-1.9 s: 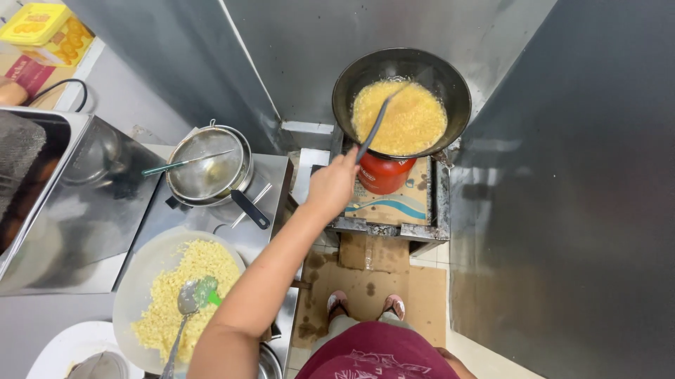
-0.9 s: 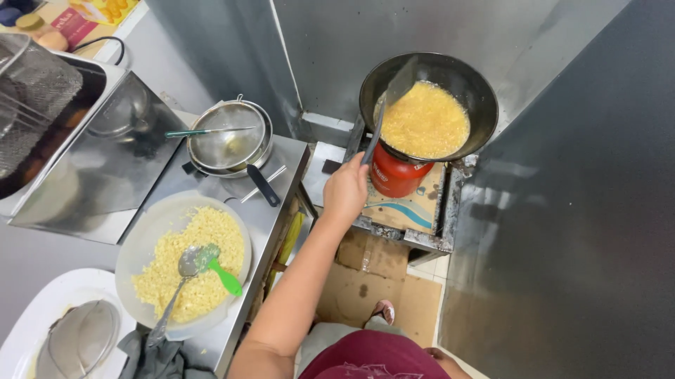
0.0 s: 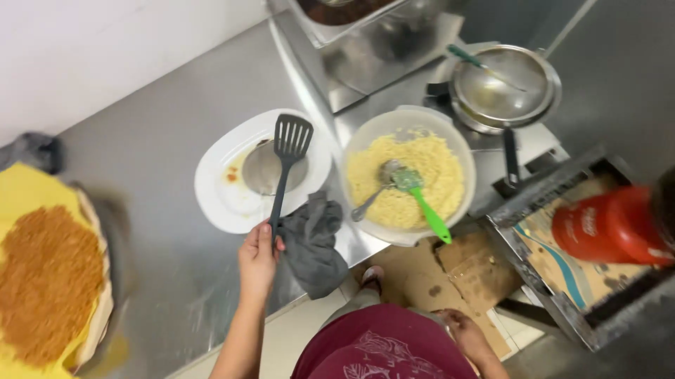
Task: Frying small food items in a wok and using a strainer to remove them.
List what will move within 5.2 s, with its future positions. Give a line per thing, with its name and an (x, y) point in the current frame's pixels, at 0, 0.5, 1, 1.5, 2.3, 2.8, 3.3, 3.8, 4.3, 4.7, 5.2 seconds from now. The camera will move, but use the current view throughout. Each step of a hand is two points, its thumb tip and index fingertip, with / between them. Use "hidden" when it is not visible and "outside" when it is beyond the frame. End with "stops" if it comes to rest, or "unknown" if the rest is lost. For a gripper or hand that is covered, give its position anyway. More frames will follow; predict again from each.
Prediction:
black slotted spatula: (285, 171) (230, 198) (247, 201) stops
metal spoon: (378, 193) (378, 193) (378, 193) (383, 168) (391, 177) (401, 160) (376, 168) (388, 190) (379, 188) (375, 184) (372, 184)
green silicone spatula: (421, 201) (421, 201) (426, 196) (484, 193) (458, 195) (457, 200) (452, 199) (439, 195) (464, 196) (466, 202) (441, 208)
left hand: (267, 225)/(278, 221) (233, 245)/(243, 243) (304, 222)/(297, 204) (359, 174)/(379, 165) (368, 193)/(368, 198) (375, 166)/(382, 167) (359, 187)/(360, 187) (374, 198)/(376, 198) (363, 198)/(367, 194) (357, 195)/(363, 190) (354, 193)/(360, 187)
right hand: (445, 313)/(445, 311) (444, 242)/(452, 223) (451, 221)/(446, 208) (515, 201)/(503, 194) (465, 203)/(460, 198) (468, 211)/(464, 204) (462, 212)/(455, 206) (445, 220)/(438, 210) (478, 221)/(469, 210) (483, 228)/(476, 215) (477, 226)/(476, 208)

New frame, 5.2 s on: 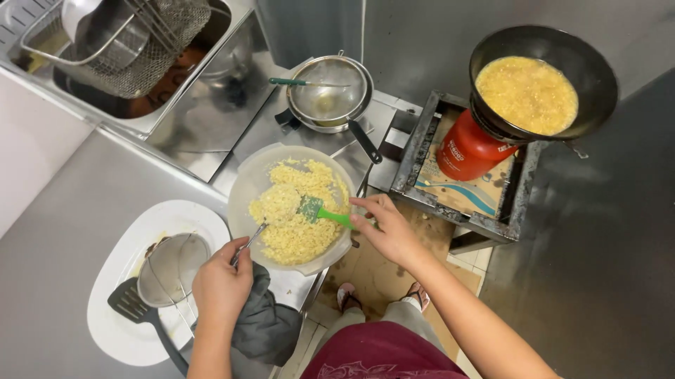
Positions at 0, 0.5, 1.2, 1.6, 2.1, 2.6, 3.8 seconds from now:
metal spoon: (256, 233) (263, 229) (260, 221) (261, 220) (266, 215) (376, 145) (514, 63)
left hand: (243, 252)/(248, 242) (250, 247)/(256, 238) (246, 240)/(253, 231) (248, 237)/(253, 228) (251, 233)/(258, 223) (362, 155)/(366, 151) (492, 87)/(500, 77)
right hand: (353, 216)/(349, 201) (399, 222)/(387, 216) (417, 255)/(405, 254) (416, 259)/(404, 259) (413, 262)/(400, 263) (446, 265)/(432, 266) (537, 284)/(524, 281)

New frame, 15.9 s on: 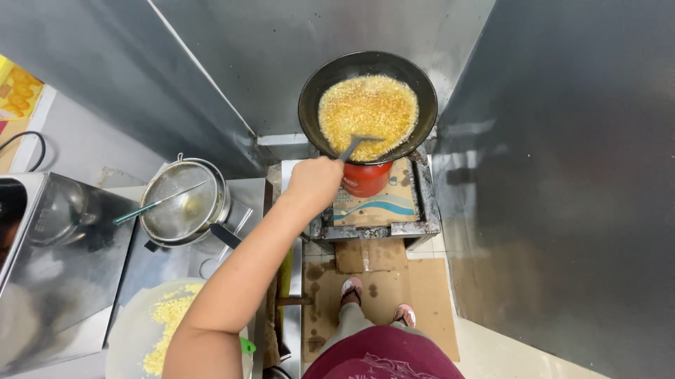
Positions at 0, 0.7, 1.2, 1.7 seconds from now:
black slotted spatula: (347, 152) (335, 143) (334, 134) (320, 127)
left hand: (330, 173)/(331, 173) (326, 175)/(326, 173) (322, 193)/(321, 174) (314, 196)/(313, 176)

